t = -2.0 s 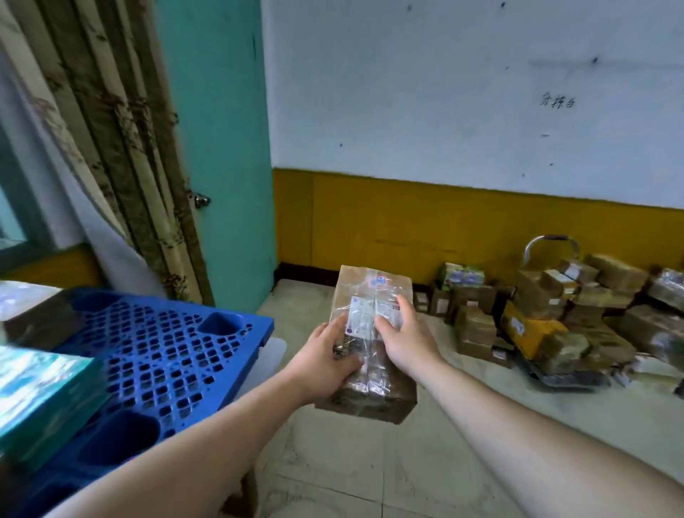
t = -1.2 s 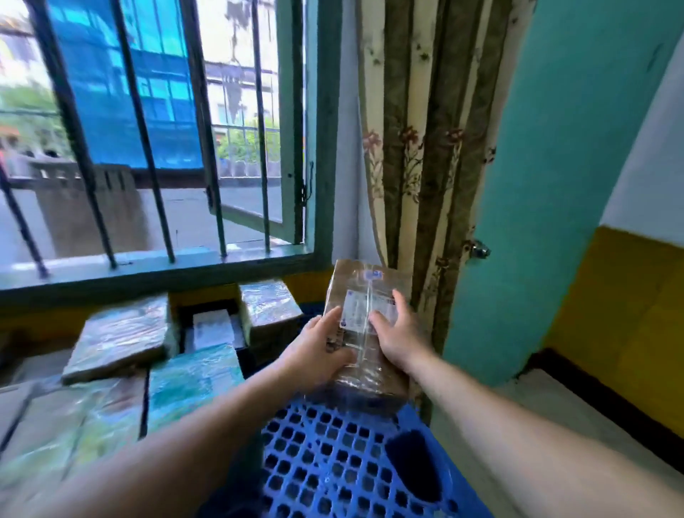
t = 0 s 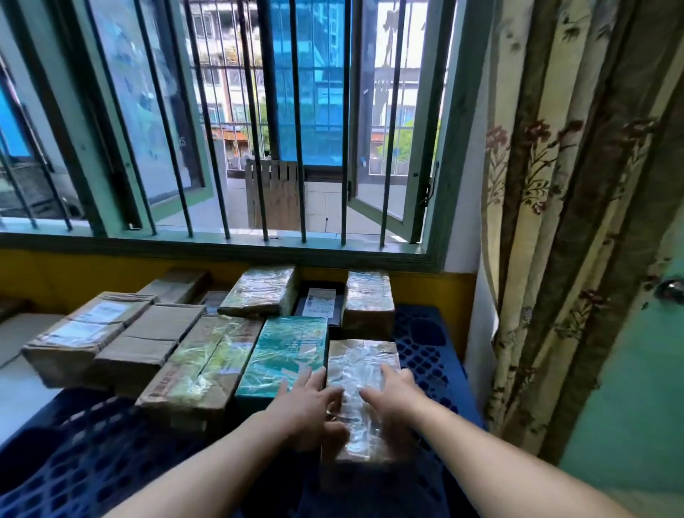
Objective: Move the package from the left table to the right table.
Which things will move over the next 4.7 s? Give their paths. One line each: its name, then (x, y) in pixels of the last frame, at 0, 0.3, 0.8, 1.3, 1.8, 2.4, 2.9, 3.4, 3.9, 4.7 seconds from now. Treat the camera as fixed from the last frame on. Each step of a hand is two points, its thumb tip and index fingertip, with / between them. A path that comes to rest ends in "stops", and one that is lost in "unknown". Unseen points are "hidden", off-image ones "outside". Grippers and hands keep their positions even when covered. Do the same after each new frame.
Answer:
brown box wrapped in clear tape: (363, 395) (365, 365) stops
left hand: (348, 424)/(344, 381) (354, 405)/(347, 361) (338, 416)/(341, 362) (148, 400)/(154, 355) outside outside outside outside outside outside
right hand: (357, 386)/(383, 358) (361, 354)/(382, 335) (356, 343)/(379, 322) (171, 334)/(212, 311) outside outside outside outside outside outside

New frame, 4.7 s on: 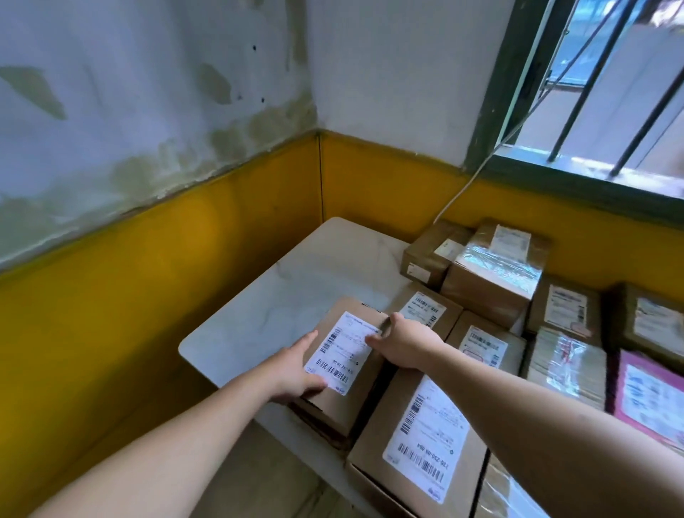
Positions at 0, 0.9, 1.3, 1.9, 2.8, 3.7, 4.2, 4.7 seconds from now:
flat brown box with white label: (342, 361) (497, 422) hidden hidden hidden hidden hidden hidden
left hand: (327, 382)/(314, 325) (448, 441)/(449, 346) unknown
right hand: (367, 335)/(385, 332) (515, 409)/(583, 378) unknown

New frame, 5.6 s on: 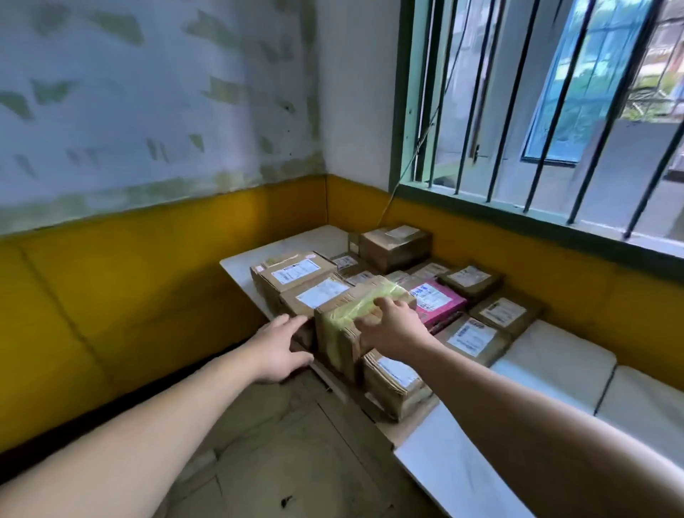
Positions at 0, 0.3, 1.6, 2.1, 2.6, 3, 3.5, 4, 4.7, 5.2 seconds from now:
flat brown box with small red sticker: (297, 271) (297, 271) (300, 275) (304, 248) (316, 282) (373, 483) hidden hidden hidden hidden
left hand: (314, 353)/(304, 312) (289, 309)/(278, 282) (294, 275)/(298, 258) (291, 249)/(301, 226) (293, 279)/(315, 252) (326, 455)/(391, 404) unknown
right hand: (356, 320)/(374, 301) (321, 283)/(338, 272) (313, 262)/(336, 256) (308, 230)/(337, 224) (320, 268)/(355, 267) (389, 468)/outside unknown

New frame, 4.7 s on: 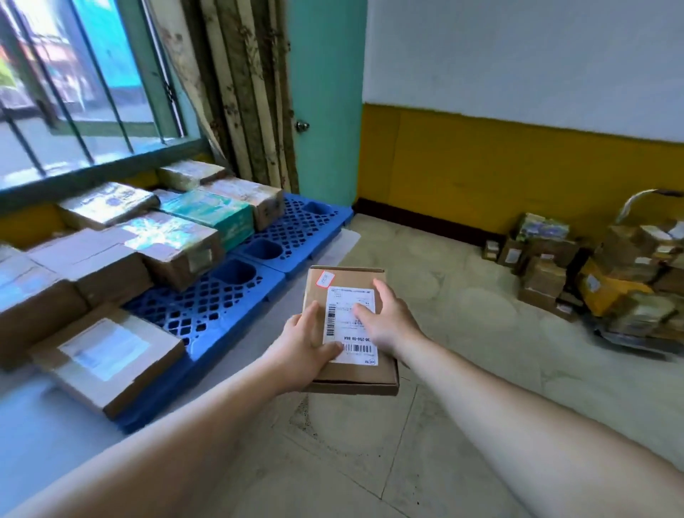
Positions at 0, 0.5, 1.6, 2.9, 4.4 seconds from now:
flat brown box with small red sticker: (348, 329) (221, 291) (204, 315) (186, 334) (160, 313)
left hand: (343, 334)/(317, 292) (214, 295)/(187, 272) (214, 333)/(172, 315) (208, 368)/(157, 340) (150, 350)/(108, 344)
right hand: (355, 303)/(374, 275) (220, 270)/(236, 246) (188, 298)/(192, 281) (168, 316)/(172, 297) (135, 306)/(144, 289)

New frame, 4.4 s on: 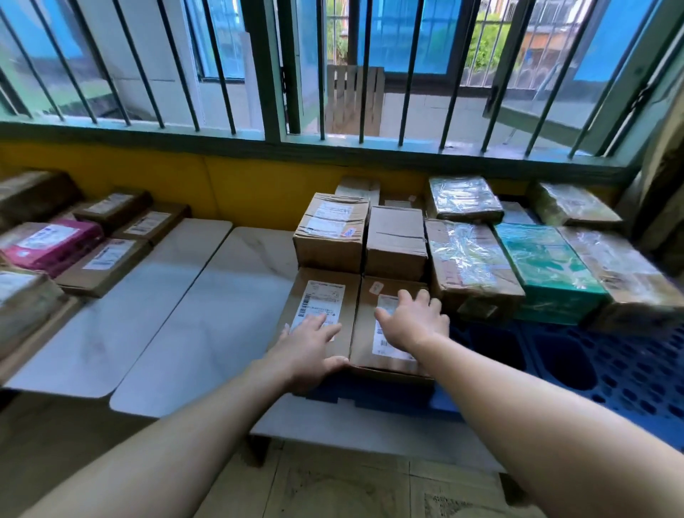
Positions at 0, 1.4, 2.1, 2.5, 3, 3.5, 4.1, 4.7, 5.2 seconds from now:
left hand: (349, 354)/(340, 316) outside outside outside outside outside outside outside outside
right hand: (379, 304)/(402, 294) outside outside outside outside outside outside outside outside

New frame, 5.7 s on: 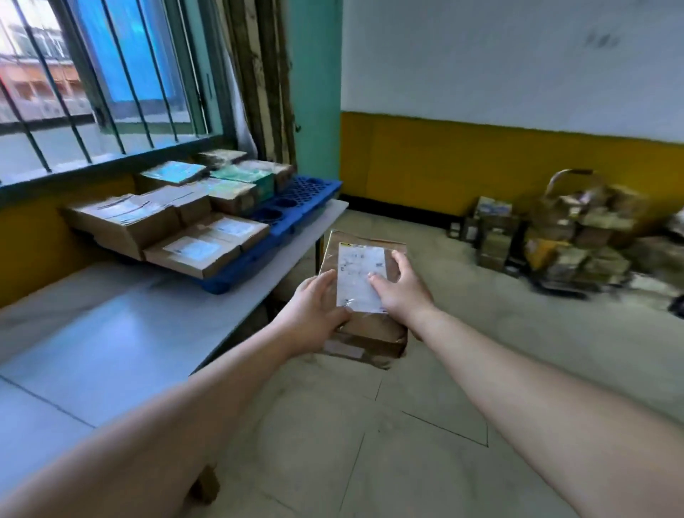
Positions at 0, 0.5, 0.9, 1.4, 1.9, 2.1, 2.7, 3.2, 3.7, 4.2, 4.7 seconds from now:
taped brown box with pale label: (363, 294) (353, 224) (346, 194) (297, 188) (278, 190) (279, 188) (279, 188) (269, 177) hidden hidden hidden
left hand: (354, 302)/(333, 263) (345, 223)/(334, 202) (345, 195)/(328, 179) (296, 192)/(276, 185) (279, 197)/(254, 194) (278, 197)/(254, 194) (271, 198)/(245, 196) (201, 228)/(155, 224) (45, 434)/outside outside unknown
right hand: (370, 271)/(392, 248) (359, 208)/(377, 194) (348, 185)/(357, 175) (289, 183)/(290, 175) (263, 194)/(257, 187) (260, 192)/(253, 187) (256, 192)/(248, 186) (178, 204)/(163, 198) (6, 369)/outside outside outside

